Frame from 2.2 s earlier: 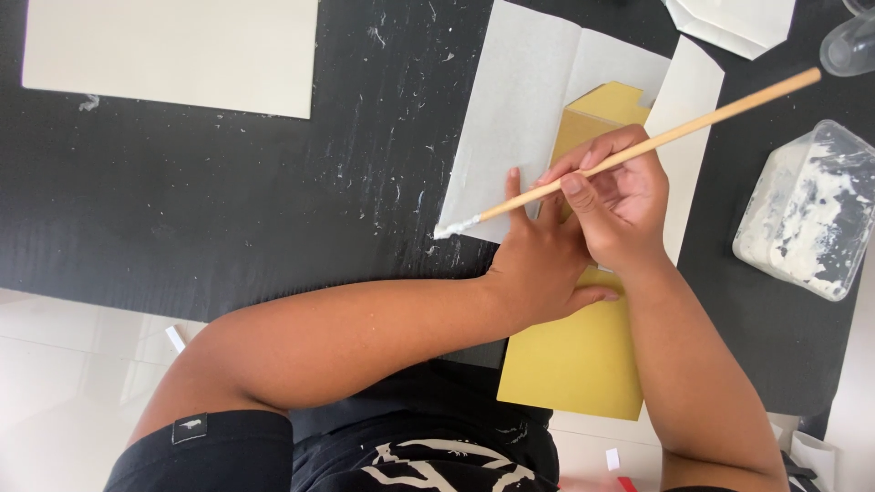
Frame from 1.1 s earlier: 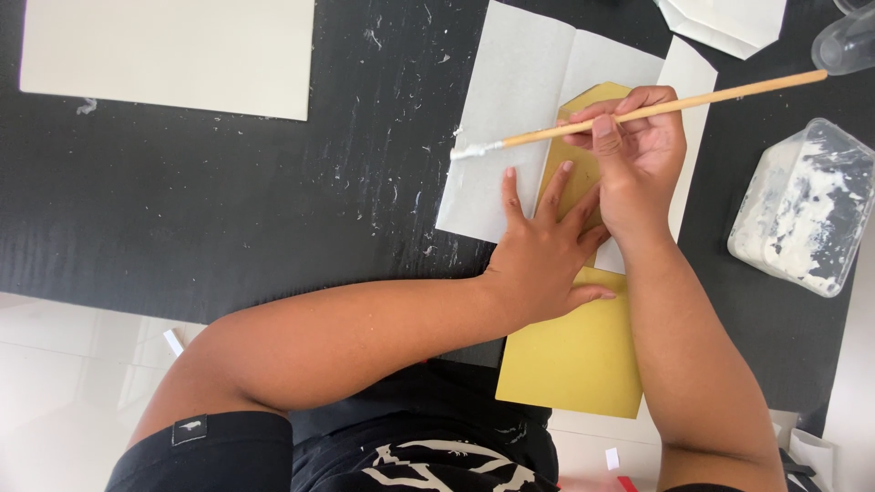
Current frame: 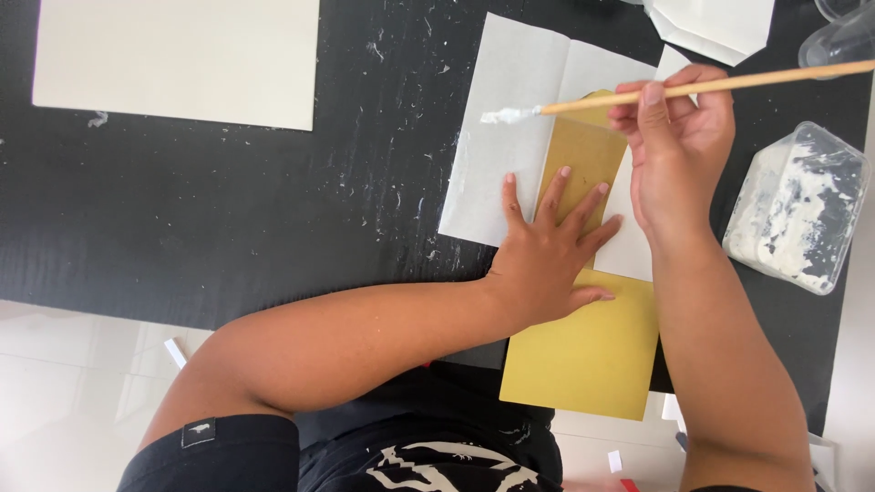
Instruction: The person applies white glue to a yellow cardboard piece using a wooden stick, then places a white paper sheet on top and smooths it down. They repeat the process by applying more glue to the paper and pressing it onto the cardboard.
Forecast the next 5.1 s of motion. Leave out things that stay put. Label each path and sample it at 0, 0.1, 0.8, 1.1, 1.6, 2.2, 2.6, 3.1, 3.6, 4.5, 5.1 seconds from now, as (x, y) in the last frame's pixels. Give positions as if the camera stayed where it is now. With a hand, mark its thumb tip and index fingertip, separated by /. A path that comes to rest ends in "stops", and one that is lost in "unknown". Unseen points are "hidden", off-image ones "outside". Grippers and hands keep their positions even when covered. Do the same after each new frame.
wooden-handled glue brush: (681, 90) (683, 73) (653, 75) (649, 73) (643, 74) (640, 71) (666, 63) (632, 70) (649, 62) (653, 60) (712, 79)
right hand: (650, 82)/(667, 88) (641, 70)/(661, 73) (615, 75)/(638, 76) (602, 76)/(624, 76) (602, 78)/(625, 74) (602, 75)/(620, 70) (636, 56)/(651, 59) (612, 62)/(625, 65) (613, 59)/(629, 64) (616, 55)/(635, 62) (658, 67)/(677, 65)

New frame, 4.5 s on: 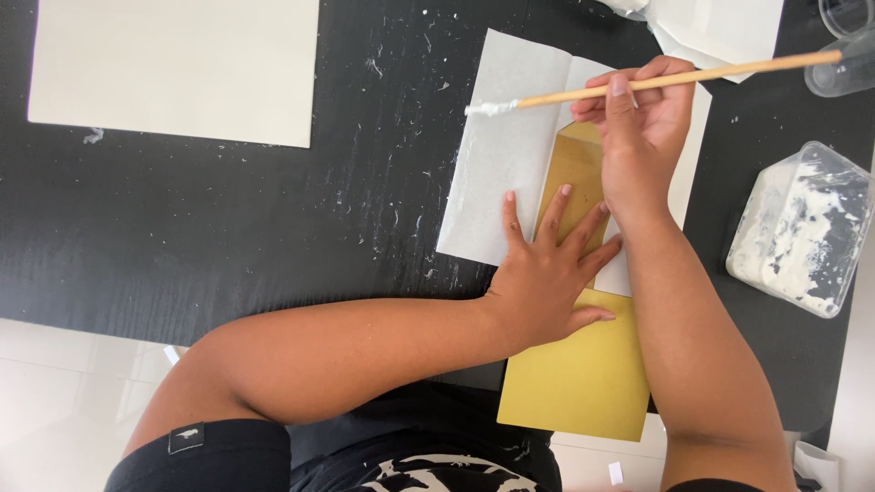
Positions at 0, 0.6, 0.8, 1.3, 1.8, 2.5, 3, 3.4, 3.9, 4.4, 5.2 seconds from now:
wooden-handled glue brush: (654, 82) (715, 106) (701, 31) (678, 12) (657, 13) (638, 23) (634, 26) (691, 4) (693, 7) (677, 10) (691, 11)
right hand: (616, 77)/(636, 83) (659, 93)/(679, 91) (622, 36)/(641, 29) (601, 22)/(622, 11) (606, 11)/(625, 8) (612, 23)/(634, 4) (608, 24)/(632, 1) (643, 0)/outside (641, 7)/outside (629, 12)/(649, 0) (634, 14)/(652, 3)

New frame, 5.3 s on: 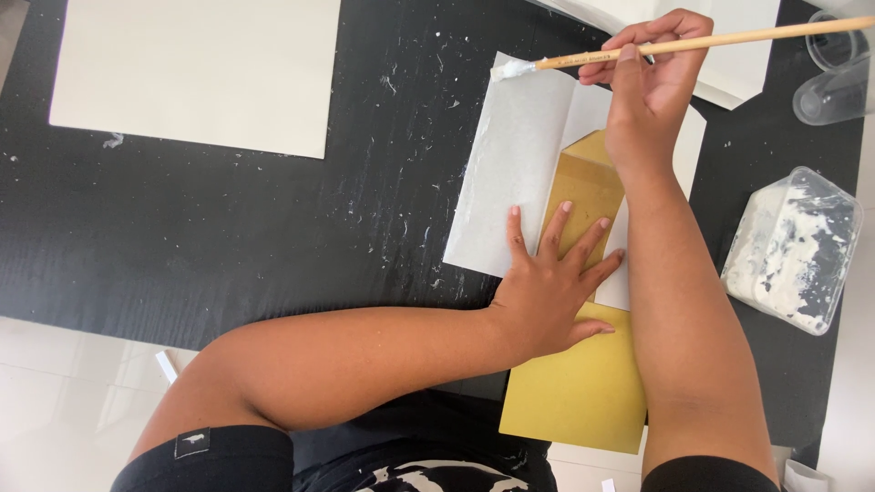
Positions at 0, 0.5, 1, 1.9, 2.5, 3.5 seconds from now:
wooden-handled glue brush: (686, 44) (686, 48) (693, 50) (687, 45) outside (872, 224)
left hand: (613, 332)/(622, 253) (613, 332)/(622, 253) (613, 331)/(622, 253) (613, 332)/(622, 253) (614, 333)/(624, 255) (616, 336)/(639, 265)
right hand: (629, 45)/(646, 37) (631, 51)/(648, 41) (630, 44)/(652, 42) (624, 36)/(642, 39) outside outside

